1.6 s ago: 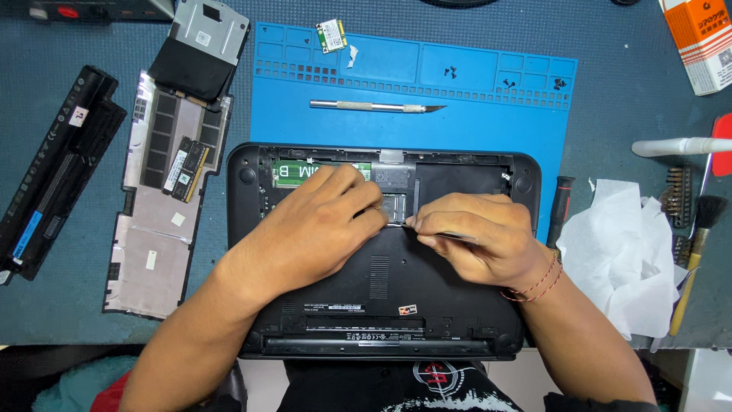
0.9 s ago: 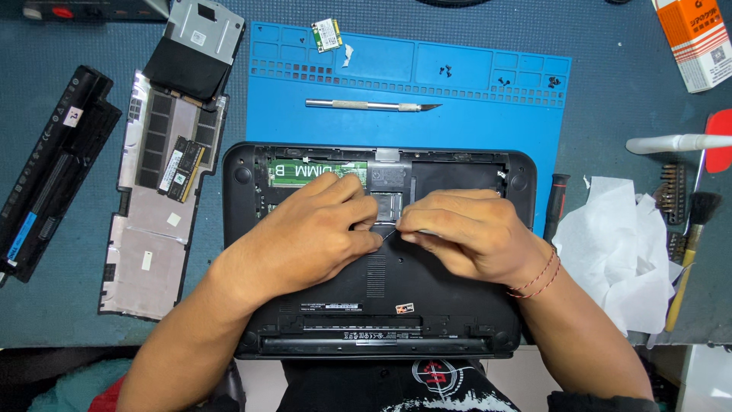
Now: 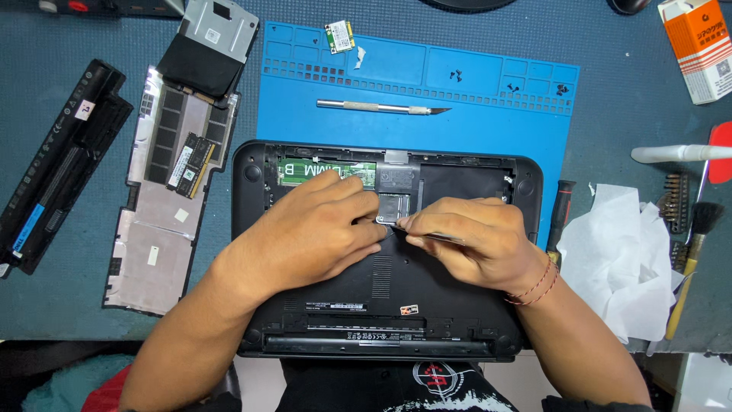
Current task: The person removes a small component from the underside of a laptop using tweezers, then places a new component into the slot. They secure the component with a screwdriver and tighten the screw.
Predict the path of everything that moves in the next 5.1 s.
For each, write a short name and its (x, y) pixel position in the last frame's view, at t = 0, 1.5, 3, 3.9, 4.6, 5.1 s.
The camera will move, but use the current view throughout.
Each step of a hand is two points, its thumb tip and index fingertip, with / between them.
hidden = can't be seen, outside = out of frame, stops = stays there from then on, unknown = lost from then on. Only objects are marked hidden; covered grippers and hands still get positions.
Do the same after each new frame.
metal tweezers: (437, 236) (450, 226) (449, 241) hidden (446, 223) (453, 230)
left hand: (381, 241)/(372, 234) (382, 222)/(371, 223) (383, 253)/(368, 251) (379, 251)/(361, 246) (386, 239)/(382, 229) (383, 228)/(366, 231)
right hand: (411, 234)/(411, 233) (426, 224)/(426, 221) (428, 236)/(423, 237) (395, 223)/(393, 220) (423, 225)/(424, 223) (430, 226)/(433, 229)

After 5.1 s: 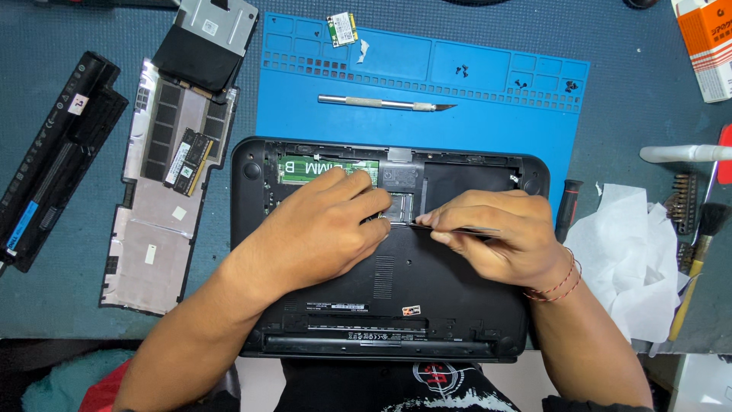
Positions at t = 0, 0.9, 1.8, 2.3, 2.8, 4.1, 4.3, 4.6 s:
metal tweezers: (457, 230) (439, 221) (431, 218) (436, 210) (442, 211) stops
left hand: (385, 227)/(368, 229) (374, 226)/(359, 227) (375, 219)/(368, 222) (385, 222)/(378, 221) (360, 222)/(363, 222) (369, 213)/(380, 203) (391, 229)/(392, 206) (384, 229)/(374, 213)
right hand: (434, 226)/(438, 229) (420, 223)/(418, 220) (409, 223)/(406, 216) (414, 217)/(414, 214) stops

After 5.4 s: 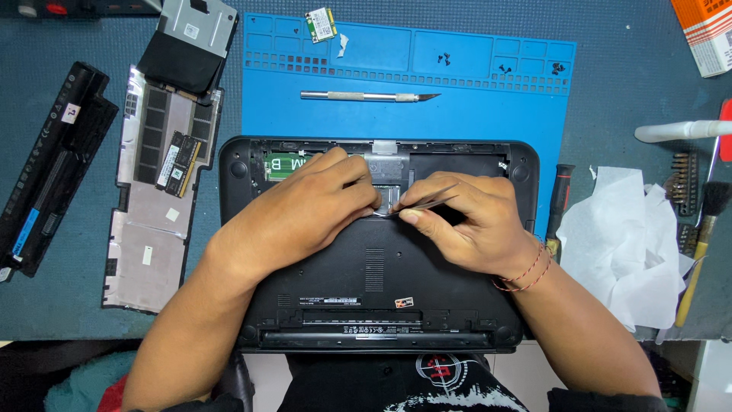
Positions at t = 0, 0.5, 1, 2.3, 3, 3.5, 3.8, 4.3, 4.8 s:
metal tweezers: (426, 201) (430, 203) (435, 204) (434, 197) (433, 182) (426, 183) (422, 190) (414, 193) (442, 194)
left hand: (373, 206)/(364, 208) (372, 203)/(373, 206) (368, 207)/(373, 206) (368, 205)/(369, 214) (363, 203)/(372, 197) (369, 210)/(378, 177) (370, 211)/(375, 181) (369, 214)/(372, 200) (360, 222)/(363, 203)
right hand: (403, 211)/(403, 203) (401, 209)/(403, 203) (410, 209)/(409, 204) (409, 208)/(408, 200) (412, 190)/(411, 185) (408, 193)/(406, 188) (403, 195)/(404, 196) (399, 199)/(395, 199) (421, 195)/(421, 192)

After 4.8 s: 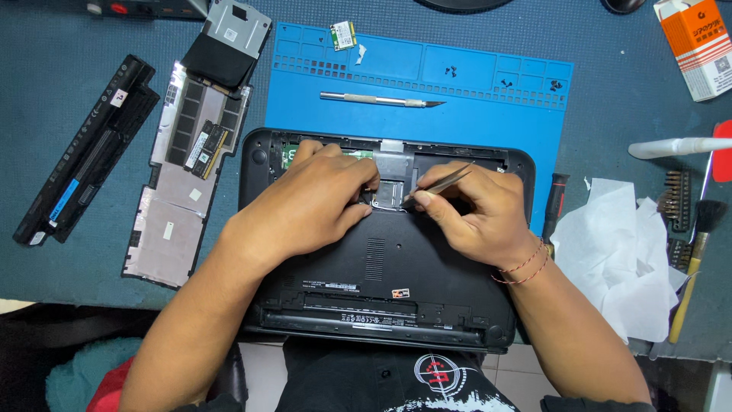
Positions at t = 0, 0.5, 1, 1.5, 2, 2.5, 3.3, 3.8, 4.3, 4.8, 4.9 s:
metal tweezers: (439, 185) (433, 194) (427, 197) (401, 231) (430, 176) (425, 180) (425, 176) (445, 133) (444, 136) (442, 138) (456, 137)
left hand: (364, 210)/(368, 194) (379, 207)/(382, 192) (379, 206)/(375, 204) (368, 202)/(372, 191) (369, 197)/(364, 199) (361, 204)/(374, 187) (365, 191)/(364, 187) (357, 206)/(369, 196) (342, 240)/(345, 236) (313, 203)/(310, 199) (296, 142)/(298, 143)
right hand: (420, 186)/(420, 182) (411, 198)/(411, 198) (410, 199)/(408, 203) (401, 223)/(380, 220) (418, 183)/(421, 175) (411, 187)/(412, 181) (412, 186)/(413, 177) (449, 147)/(444, 126) (404, 213)/(400, 199) (467, 138)/(464, 121) (482, 135)/(475, 119)

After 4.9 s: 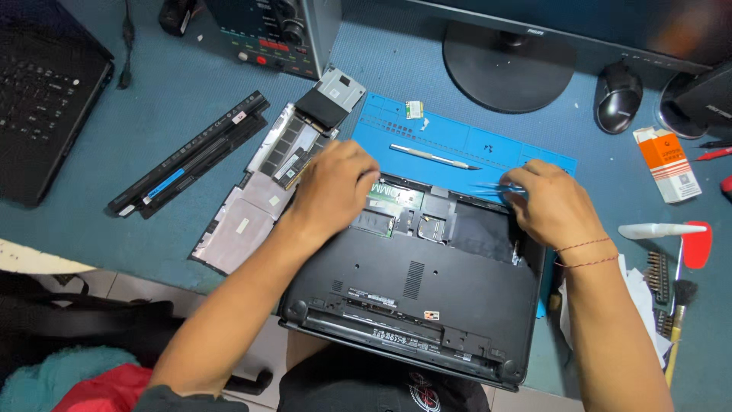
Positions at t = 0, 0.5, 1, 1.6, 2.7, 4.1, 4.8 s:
metal tweezers: (499, 189) (524, 187) stops
small green and white Wi-Fi card: (414, 109) (414, 109) (413, 112) (432, 129) (436, 231) stops
left hand: (374, 172)/(374, 174) (388, 113)/(390, 102) (394, 115)/(395, 112) (400, 143)/(395, 145) (435, 238)/(431, 226) (436, 221)/(439, 212) (438, 222)/(438, 213)
right hand: (509, 197)/(505, 185) (438, 164)/(436, 146) (430, 124)/(423, 107) (434, 137)/(433, 118) (445, 239)/(447, 205) (467, 242)/(456, 232) (455, 234)/(450, 218)

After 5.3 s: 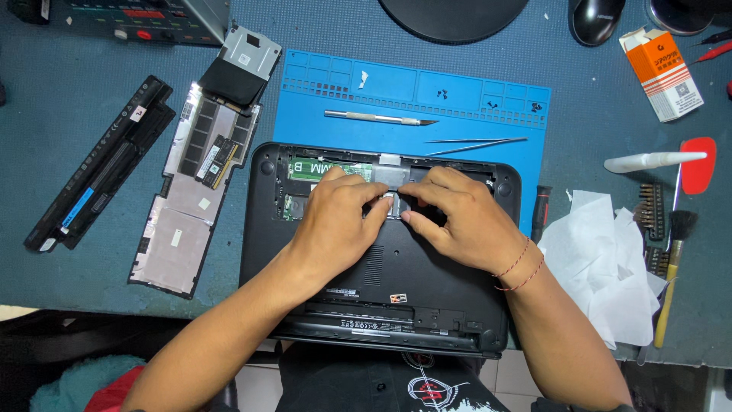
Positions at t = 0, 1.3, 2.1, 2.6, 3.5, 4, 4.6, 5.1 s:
left hand: (388, 199)/(387, 191) (368, 207)/(370, 192) (365, 216)/(372, 207) (372, 224)/(369, 210) (374, 226)/(369, 208) (346, 236)/(353, 233) (370, 236)/(363, 239) (420, 255)/(416, 253)
right hand: (407, 212)/(400, 191) (382, 211)/(382, 198) (394, 219)/(390, 215) (429, 191)/(416, 189) (386, 211)/(382, 205) (394, 212)/(389, 213) (401, 200)/(387, 189) (508, 208)/(502, 201)

